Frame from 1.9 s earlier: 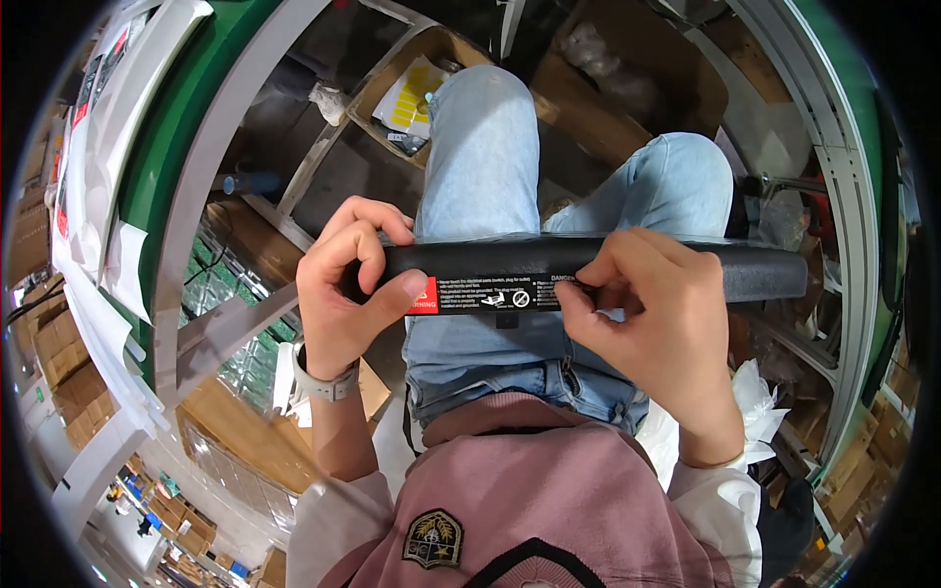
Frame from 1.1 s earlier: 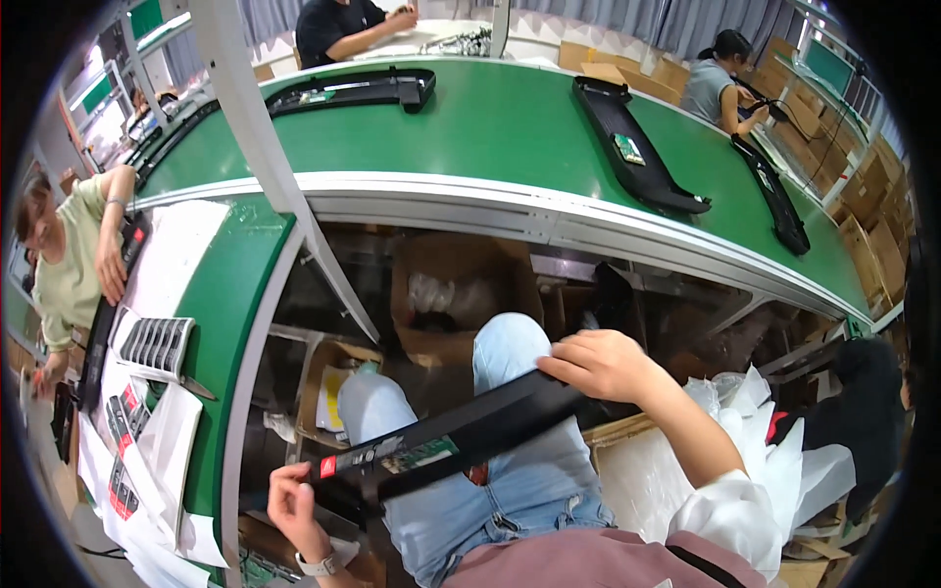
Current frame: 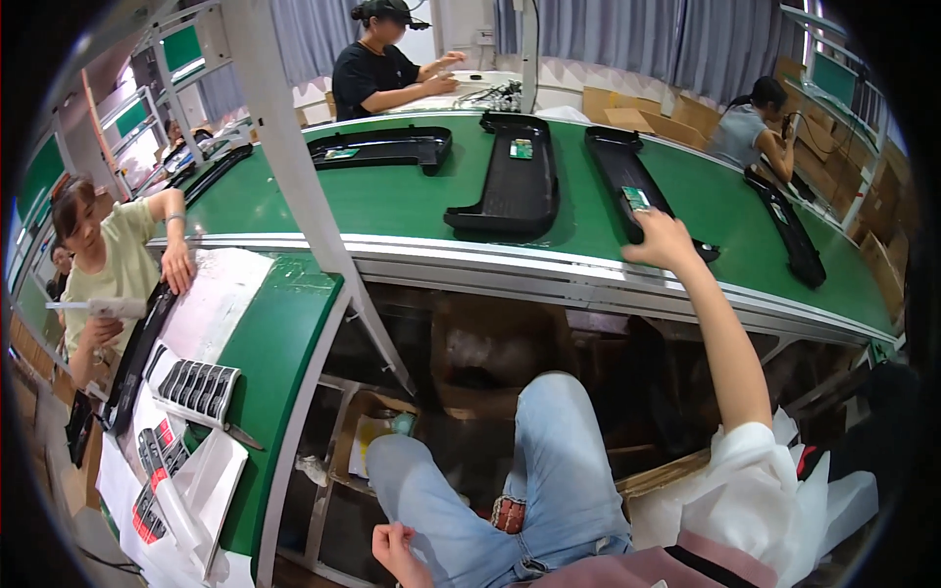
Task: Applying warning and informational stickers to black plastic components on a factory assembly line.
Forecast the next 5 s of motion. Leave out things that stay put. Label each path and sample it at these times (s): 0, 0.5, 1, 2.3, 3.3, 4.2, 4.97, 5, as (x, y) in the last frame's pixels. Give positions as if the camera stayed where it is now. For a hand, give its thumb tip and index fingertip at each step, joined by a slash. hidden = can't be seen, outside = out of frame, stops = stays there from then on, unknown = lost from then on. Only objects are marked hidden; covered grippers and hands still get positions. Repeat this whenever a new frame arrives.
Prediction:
black plastic housing with circuit board: (632, 188) (602, 284) (493, 502) (466, 551) (466, 551) (492, 512) (489, 486) (487, 487)
white backing sheet of warning stickers: hidden hidden (164, 495) (333, 532) (361, 528) (173, 518) stops
black and red warning sticker: hidden hidden hidden (286, 479) (300, 479) (459, 424) (453, 549) (454, 552)
left hand: (396, 523)/(398, 533) (570, 383)/(528, 349) (393, 571)/(386, 521) (350, 552)/(331, 532) (313, 512)/(334, 513) (376, 527)/(372, 537) (397, 539)/(404, 530) (389, 541)/(402, 532)
right hand: (635, 241)/(640, 223) (604, 411)/(594, 392) (525, 572)/(509, 563) (347, 542)/(319, 541) (353, 524)/(336, 521) (521, 445)/(477, 415) (504, 514)/(498, 503) (495, 514)/(492, 504)

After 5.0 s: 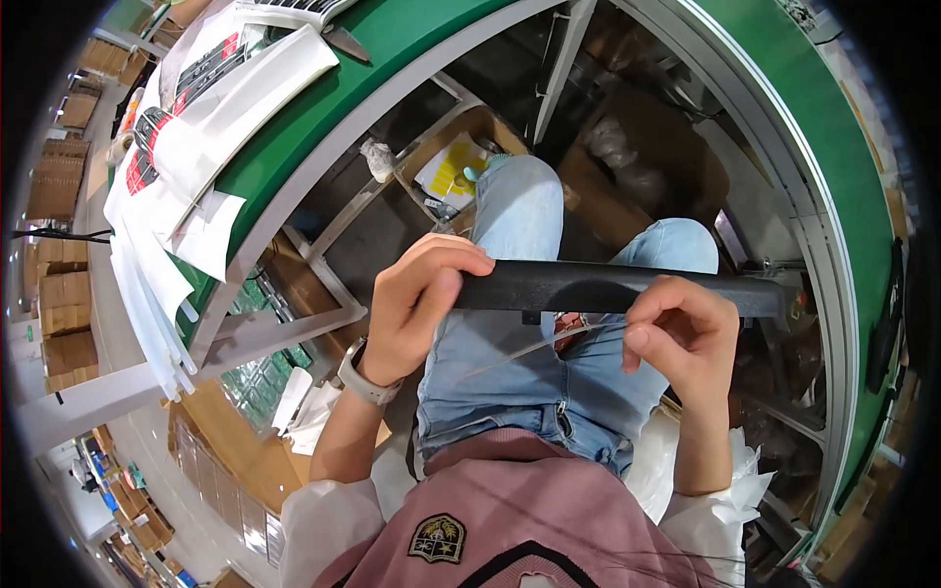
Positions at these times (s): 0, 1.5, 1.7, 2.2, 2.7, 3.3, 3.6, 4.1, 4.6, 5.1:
black plastic housing with circuit board: (595, 287) (571, 297) (570, 297) (572, 299) (574, 300) (602, 303) (605, 295) (872, 200) (788, 55) (788, 55)
black and red warning sticker: (537, 345) (524, 306) (523, 307) (516, 307) (517, 308) (497, 310) (510, 299) (799, 383) hidden hidden
left hand: (463, 277)/(481, 273) (464, 296)/(440, 307) (464, 295)/(434, 307) (460, 298)/(411, 303) (459, 297)/(410, 303) (426, 263)/(399, 291) (415, 253)/(396, 276) (407, 241)/(402, 255) (408, 273)/(409, 287) (456, 223)/(450, 239)
right hand: (629, 335)/(634, 319) (587, 308)/(600, 311) (586, 307)/(599, 310) (586, 307)/(600, 313) (581, 309)/(596, 310) (558, 342)/(533, 295) (733, 308)/(732, 274) (863, 289)/(865, 269) (876, 188)/(883, 190) (867, 332)/(865, 329)

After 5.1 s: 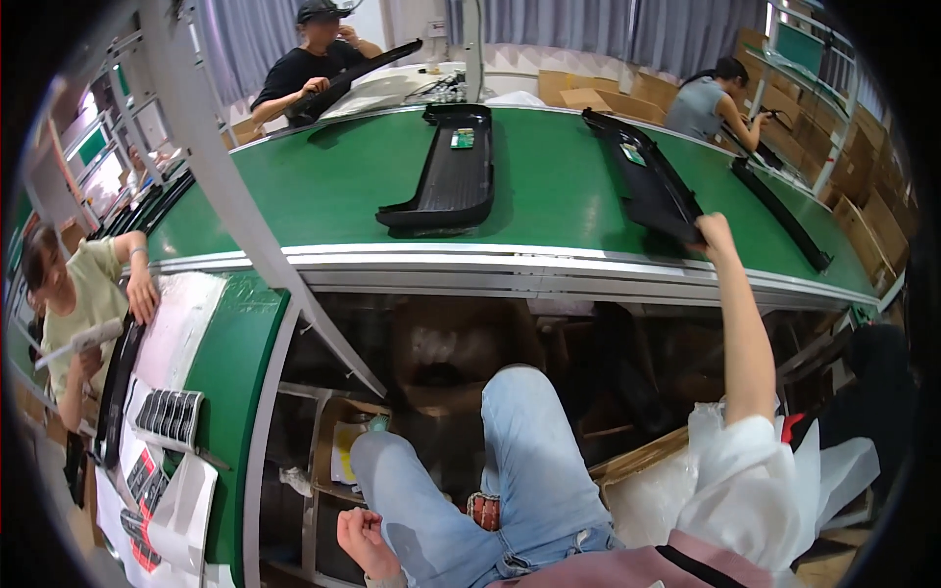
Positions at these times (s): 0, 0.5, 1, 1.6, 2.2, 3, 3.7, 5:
black plastic housing with circuit board: (645, 176) (457, 437) (473, 519) (436, 567) (441, 551) (441, 551) (441, 551) (431, 503)
white backing sheet of warning stickers: (164, 543) (164, 543) (164, 543) (164, 523) (249, 483) (323, 483) (206, 487) (161, 530)
black and red warning sticker: hidden hidden hidden hidden (237, 500) (319, 497) (344, 423) (413, 512)
left hand: (355, 511)/(359, 522) (298, 510)/(333, 484) (296, 582)/(286, 577) (133, 504)/(116, 523) (249, 538)/(208, 504) (321, 515)/(295, 492) (129, 461)/(140, 468) (361, 527)/(370, 519)
right hand: (696, 222)/(693, 222) (704, 343)/(692, 330) (505, 404)/(475, 388) (421, 509)/(393, 500) (267, 464)/(234, 429) (332, 492)/(314, 479) (398, 418)/(397, 410) (474, 495)/(468, 488)

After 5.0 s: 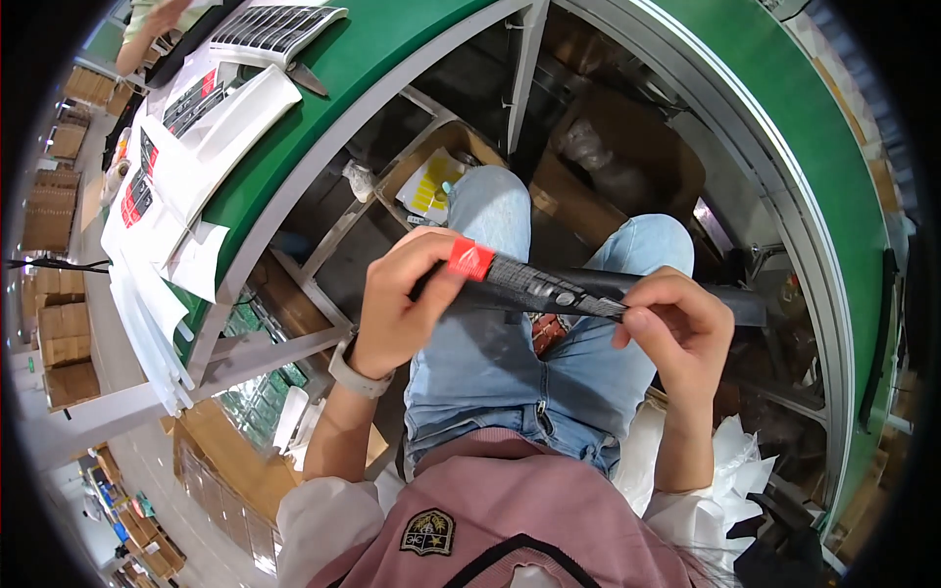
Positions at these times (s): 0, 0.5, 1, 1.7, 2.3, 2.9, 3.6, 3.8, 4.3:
black plastic housing with circuit board: (581, 291) (566, 286) (550, 290) (556, 293) (559, 287) (580, 295) (563, 317) stops
black and red warning sticker: (537, 284) (512, 294) (503, 300) (497, 302) (489, 293) (491, 296) (493, 319) (494, 319) (485, 307)
left hand: (454, 259)/(468, 256) (455, 282)/(435, 287) (448, 285)/(424, 288) (441, 288)/(397, 294) (439, 273)/(399, 293) (463, 293)/(452, 276) (452, 333)/(500, 307) (444, 333)/(496, 304) (446, 323)/(493, 297)
right hand: (626, 320)/(627, 307) (584, 298)/(589, 297) (569, 300)/(579, 303) (563, 305)/(574, 303) (520, 337)/(514, 270) (673, 310)/(653, 271) (679, 321)/(663, 281) (684, 321)/(666, 280) (729, 326)/(726, 279)

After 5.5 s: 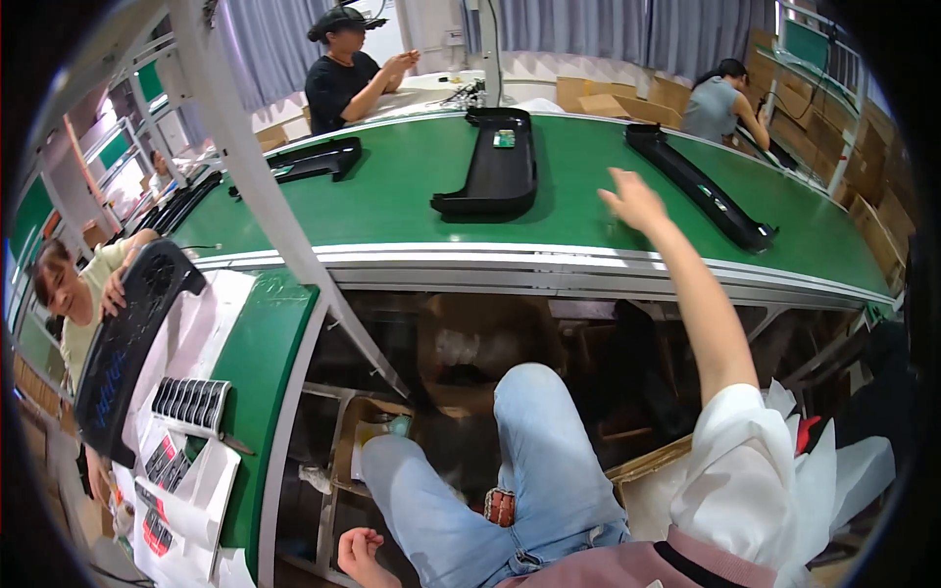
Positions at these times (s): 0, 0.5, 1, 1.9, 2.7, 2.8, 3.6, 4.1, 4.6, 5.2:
black plastic housing with circuit board: (698, 184) (682, 198) (576, 312) (450, 520) (470, 504) (470, 504) (470, 504) (470, 504) (463, 507) (456, 481)
white backing sheet of warning stickers: (174, 512) (174, 512) (174, 512) (175, 506) (343, 515) (350, 511) (373, 498) (375, 556) (164, 501) (186, 511)
black and red warning sticker: hidden hidden hidden hidden (344, 509) (354, 509) (369, 521) (379, 527) (409, 416) (504, 425)
left hand: (362, 532)/(369, 532) (435, 440)/(445, 439) (517, 409)/(502, 338) (364, 568)/(357, 562) (368, 535)/(320, 499) (376, 532)/(324, 494) (390, 504)/(378, 486) (350, 490)/(341, 475) (129, 482)/(119, 482) (371, 508)/(366, 504)
right hand: (608, 193)/(617, 172) (716, 264)/(715, 253) (566, 472)/(543, 436) (189, 508)/(174, 473) (360, 484)/(335, 454) (371, 481)/(352, 461) (403, 483)/(394, 475) (396, 480)/(383, 479) (492, 437)/(453, 405) (542, 419)/(550, 426)

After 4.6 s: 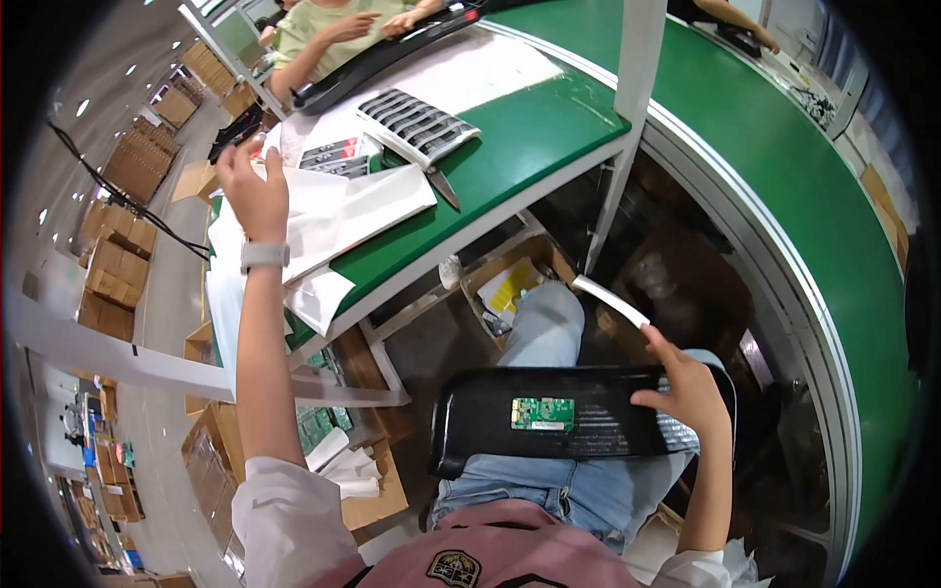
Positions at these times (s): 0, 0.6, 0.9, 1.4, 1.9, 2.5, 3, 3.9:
black plastic housing with circuit board: (576, 415) (605, 394) (582, 419) (563, 410) (558, 410) (560, 414) (559, 422) (554, 422)
white backing sheet of warning stickers: (301, 191) (328, 213) hidden hidden hidden hidden hidden hidden
black and red warning sticker: (612, 301) (675, 388) (681, 429) (523, 423) (517, 411) (512, 405) (508, 416) (510, 417)
left hand: (277, 155)/(264, 149) (516, 346)/(512, 338) (502, 385)/(508, 376) (467, 379)/(488, 372) (479, 390)/(468, 390) (480, 402)/(472, 397) (475, 402)/(451, 407) (474, 405)/(437, 406)
right hand: (649, 384)/(654, 329) (702, 416)/(702, 427) (698, 454)/(733, 426) (578, 434)/(585, 423) (572, 425)/(578, 422) (563, 424)/(573, 421) (555, 425)/(563, 424) (555, 426)/(563, 425)

